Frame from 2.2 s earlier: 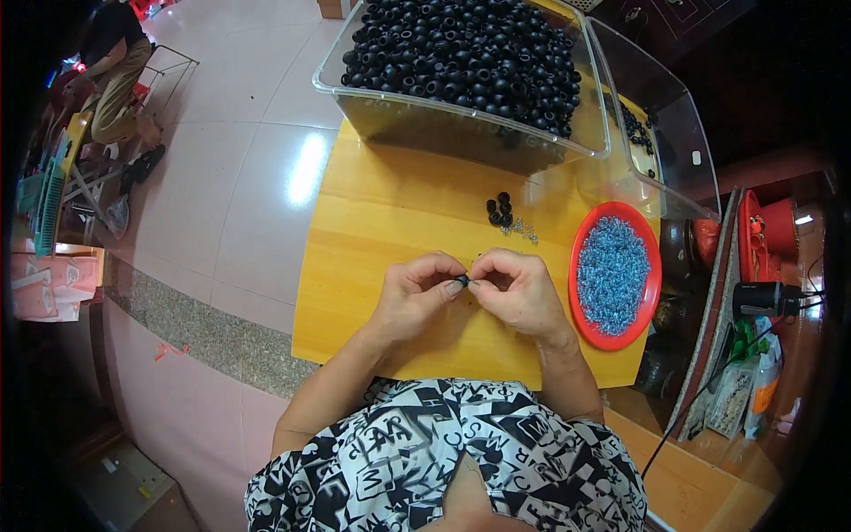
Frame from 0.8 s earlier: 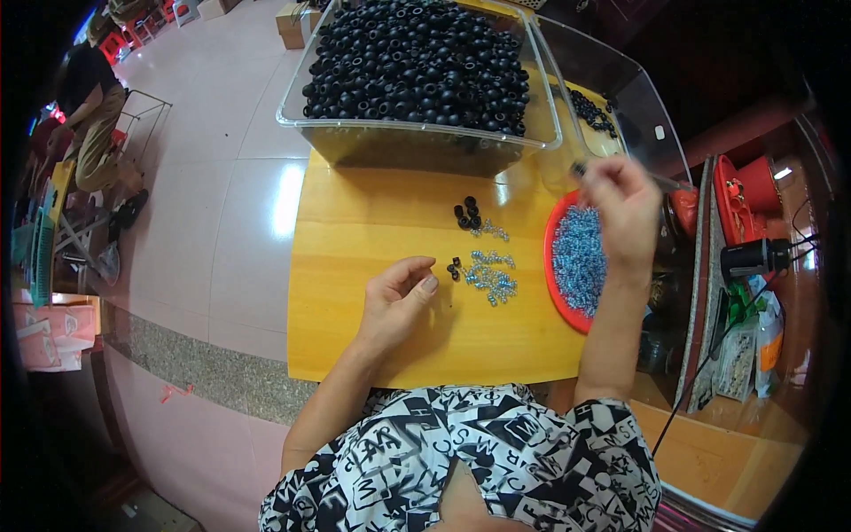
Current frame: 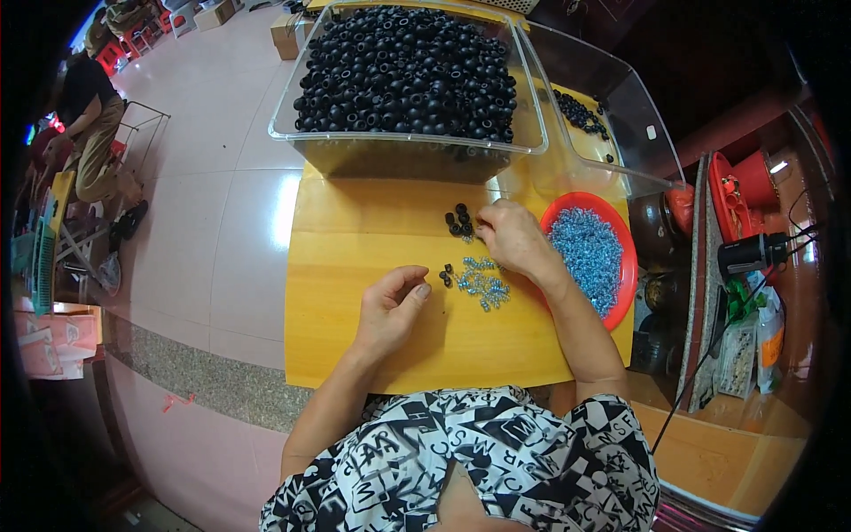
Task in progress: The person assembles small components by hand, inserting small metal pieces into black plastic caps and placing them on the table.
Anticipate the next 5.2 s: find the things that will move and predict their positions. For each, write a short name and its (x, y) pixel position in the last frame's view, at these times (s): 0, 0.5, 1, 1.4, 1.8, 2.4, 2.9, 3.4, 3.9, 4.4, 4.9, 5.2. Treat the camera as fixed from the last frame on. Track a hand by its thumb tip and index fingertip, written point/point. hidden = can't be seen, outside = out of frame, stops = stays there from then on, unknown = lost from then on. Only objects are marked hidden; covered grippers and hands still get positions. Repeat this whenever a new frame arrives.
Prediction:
round black plastic cap: (449, 218) (449, 218) (449, 218) (440, 223) (426, 281) (421, 283) (427, 280) (427, 281) (415, 273) (392, 259) (397, 262) (403, 264)
small metal spring: hidden (489, 232) (478, 258) (478, 261) (470, 266) (449, 274) (436, 276) hidden hidden hidden hidden hidden
left hand: (425, 290)/(424, 274) (426, 289)/(425, 273) (429, 235)/(439, 218) (435, 231)/(442, 217) (423, 286)/(427, 267) (422, 297)/(420, 273) (428, 291)/(430, 268) (429, 293)/(427, 275) (414, 286)/(410, 265) (390, 270)/(391, 251) (394, 272)/(397, 253) (399, 276)/(401, 256)
right hand: (484, 228)/(485, 221) (494, 234)/(498, 231) (481, 261)/(484, 258) (480, 263)/(478, 255) (477, 269)/(471, 261) (456, 274)/(451, 266) (442, 275)/(437, 267) (441, 284)/(443, 275) (457, 271)/(455, 255) (476, 238)/(472, 231) (464, 267)/(459, 261) (462, 270)/(454, 268)

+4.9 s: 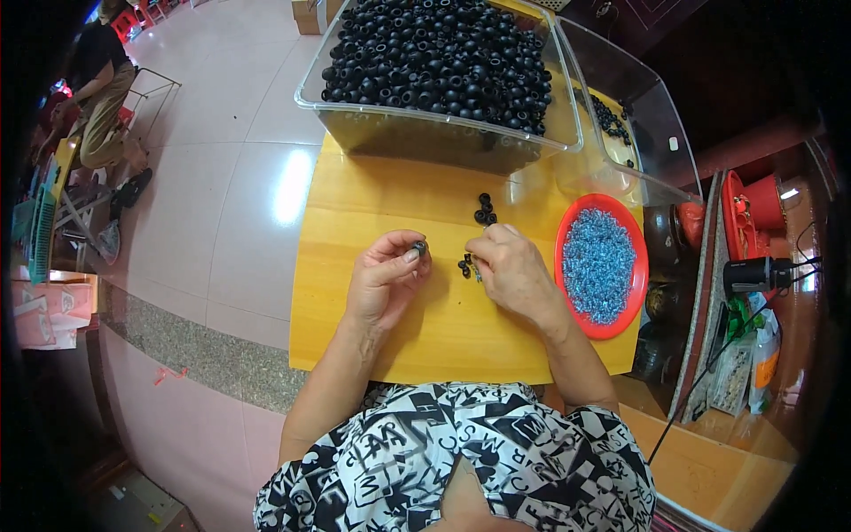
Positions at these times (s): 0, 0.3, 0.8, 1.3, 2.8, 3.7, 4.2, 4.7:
round black plastic cap: (419, 247) (424, 251) (443, 264) (447, 268) (458, 280) (457, 275) (456, 282) (458, 285)
left hand: (414, 258)/(418, 238) (419, 262)/(422, 241) (434, 272)/(440, 254) (444, 276)/(445, 261) (454, 288)/(462, 276) (460, 290)/(468, 265) (451, 289)/(459, 271) (451, 293)/(460, 278)
right hand: (483, 258)/(478, 252) (480, 261)/(472, 258) (462, 270)/(459, 260) (464, 269)/(461, 260) (465, 285)/(465, 277) (465, 287)/(448, 280) (465, 289)/(470, 290) (472, 295)/(471, 286)

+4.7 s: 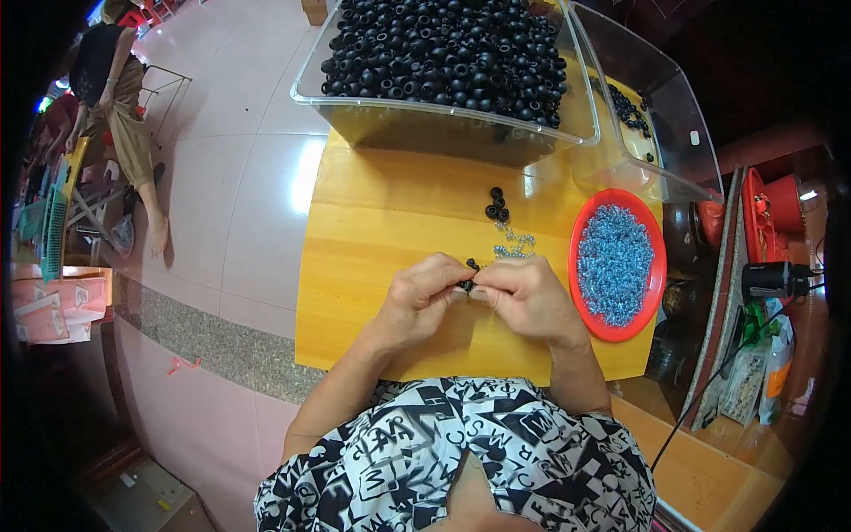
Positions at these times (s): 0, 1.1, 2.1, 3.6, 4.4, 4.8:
round black plastic cap: (467, 285) (502, 265) hidden hidden hidden hidden
round black plastic cap: (496, 193) (496, 193) (496, 193) (496, 193) (496, 193) (487, 208)
left hand: (460, 292)/(469, 277) (472, 288)/(470, 254) (223, 303)/(219, 296) (349, 327)/(350, 325) (445, 266)/(441, 259) (474, 238)/(473, 227)
right hand: (481, 295)/(480, 285) (507, 268)/(494, 258) (425, 349)/(420, 343) (428, 355)/(424, 346) (491, 293)/(489, 281) (512, 199)/(510, 193)

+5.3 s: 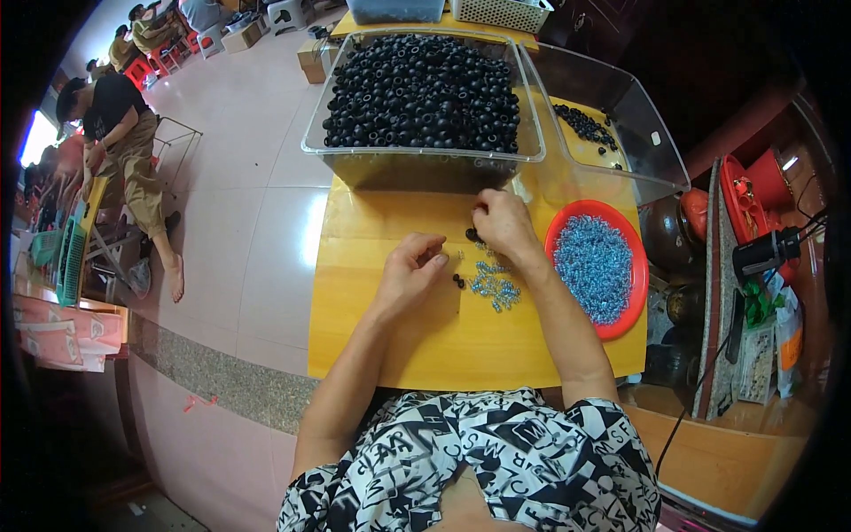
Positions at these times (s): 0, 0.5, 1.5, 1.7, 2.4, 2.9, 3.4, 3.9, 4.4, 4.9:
round black plastic cap: (456, 248) (445, 266) (423, 264) (430, 266) (435, 270) (419, 258) (421, 259) (428, 265) stops
small metal spring: hidden (477, 250) (451, 260) (440, 270) hidden hidden hidden hidden hidden hidden
left hand: (443, 256)/(443, 241) (443, 274)/(445, 261) (418, 270)/(422, 255) (425, 273)/(427, 258) (431, 274)/(436, 262) (412, 260)/(422, 252) (413, 259)/(422, 251) (422, 267)/(429, 257) (424, 272)/(430, 259) (426, 273)/(430, 258)
right hand: (480, 207)/(480, 204) (480, 251)/(478, 248) (462, 263)/(458, 255) (448, 272)/(446, 266) (447, 269)/(446, 265) (486, 243)/(487, 234) (460, 279)/(462, 270) (467, 261)/(457, 258) (460, 268)/(454, 257) (458, 270)/(453, 260)

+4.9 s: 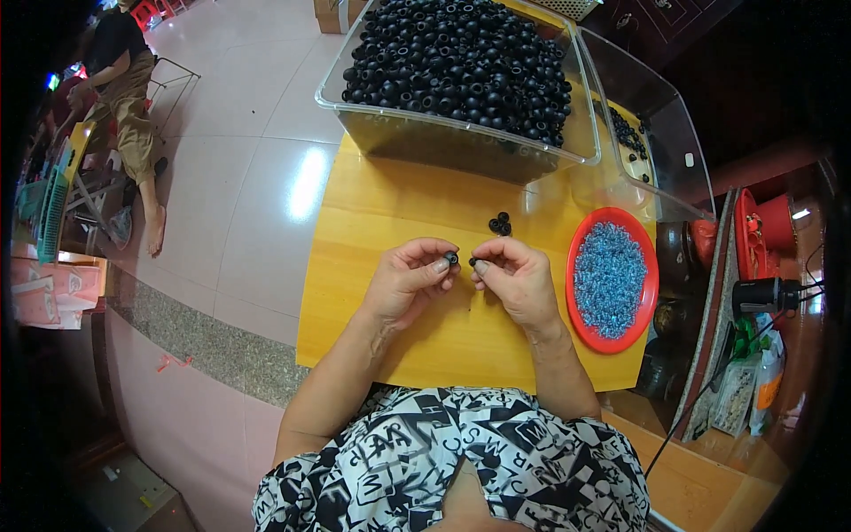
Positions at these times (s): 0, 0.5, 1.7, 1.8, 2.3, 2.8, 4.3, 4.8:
round black plastic cap: (451, 258) (458, 268) (461, 279) (463, 282) (468, 286) (464, 277) (616, 182) hidden
left hand: (444, 264)/(449, 247) (452, 273)/(457, 257) (457, 282)/(463, 272) (458, 287)/(467, 277) (460, 292)/(468, 280) (460, 283)/(467, 266) (446, 260)/(451, 237) (449, 258)/(449, 238)
right hand: (479, 265)/(474, 253) (476, 273)/(478, 265) (477, 282)/(473, 278) (475, 287)/(476, 281) (472, 291)/(476, 282) (476, 281)/(476, 275) (621, 193)/(609, 181) (538, 232)/(539, 216)

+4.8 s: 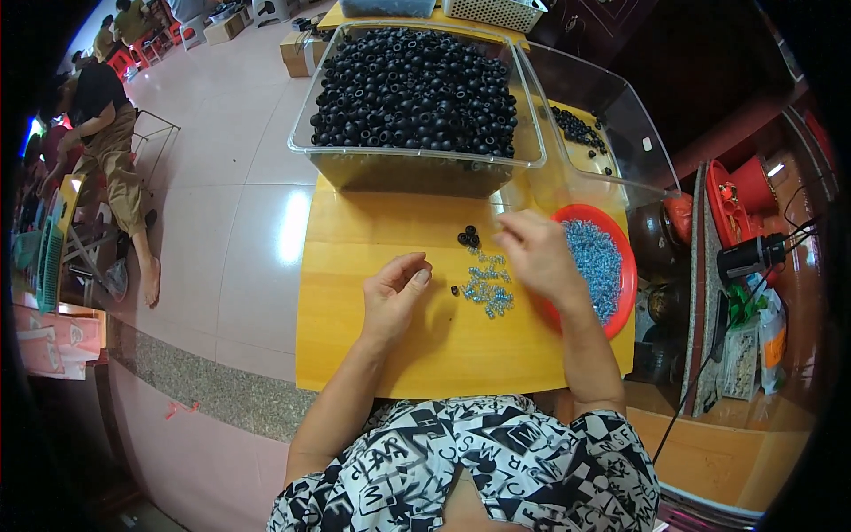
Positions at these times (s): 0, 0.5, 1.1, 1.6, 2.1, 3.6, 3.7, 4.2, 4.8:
round black plastic cap: (463, 238) (453, 243) (432, 279) (438, 284) (437, 284) (417, 267) stops
left hand: (426, 274)/(424, 256) (427, 275)/(426, 256) (437, 288)/(433, 276) (438, 295)/(434, 285) (440, 295)/(435, 282) (415, 271)/(415, 262) stops
right hand: (503, 238)/(502, 224) (459, 245)/(456, 234) (444, 280)/(439, 278) (449, 287)/(444, 284) (448, 288)/(442, 281) (506, 253)/(503, 247) (509, 255)/(506, 245) (497, 258)/(493, 251) (508, 250)/(505, 240)

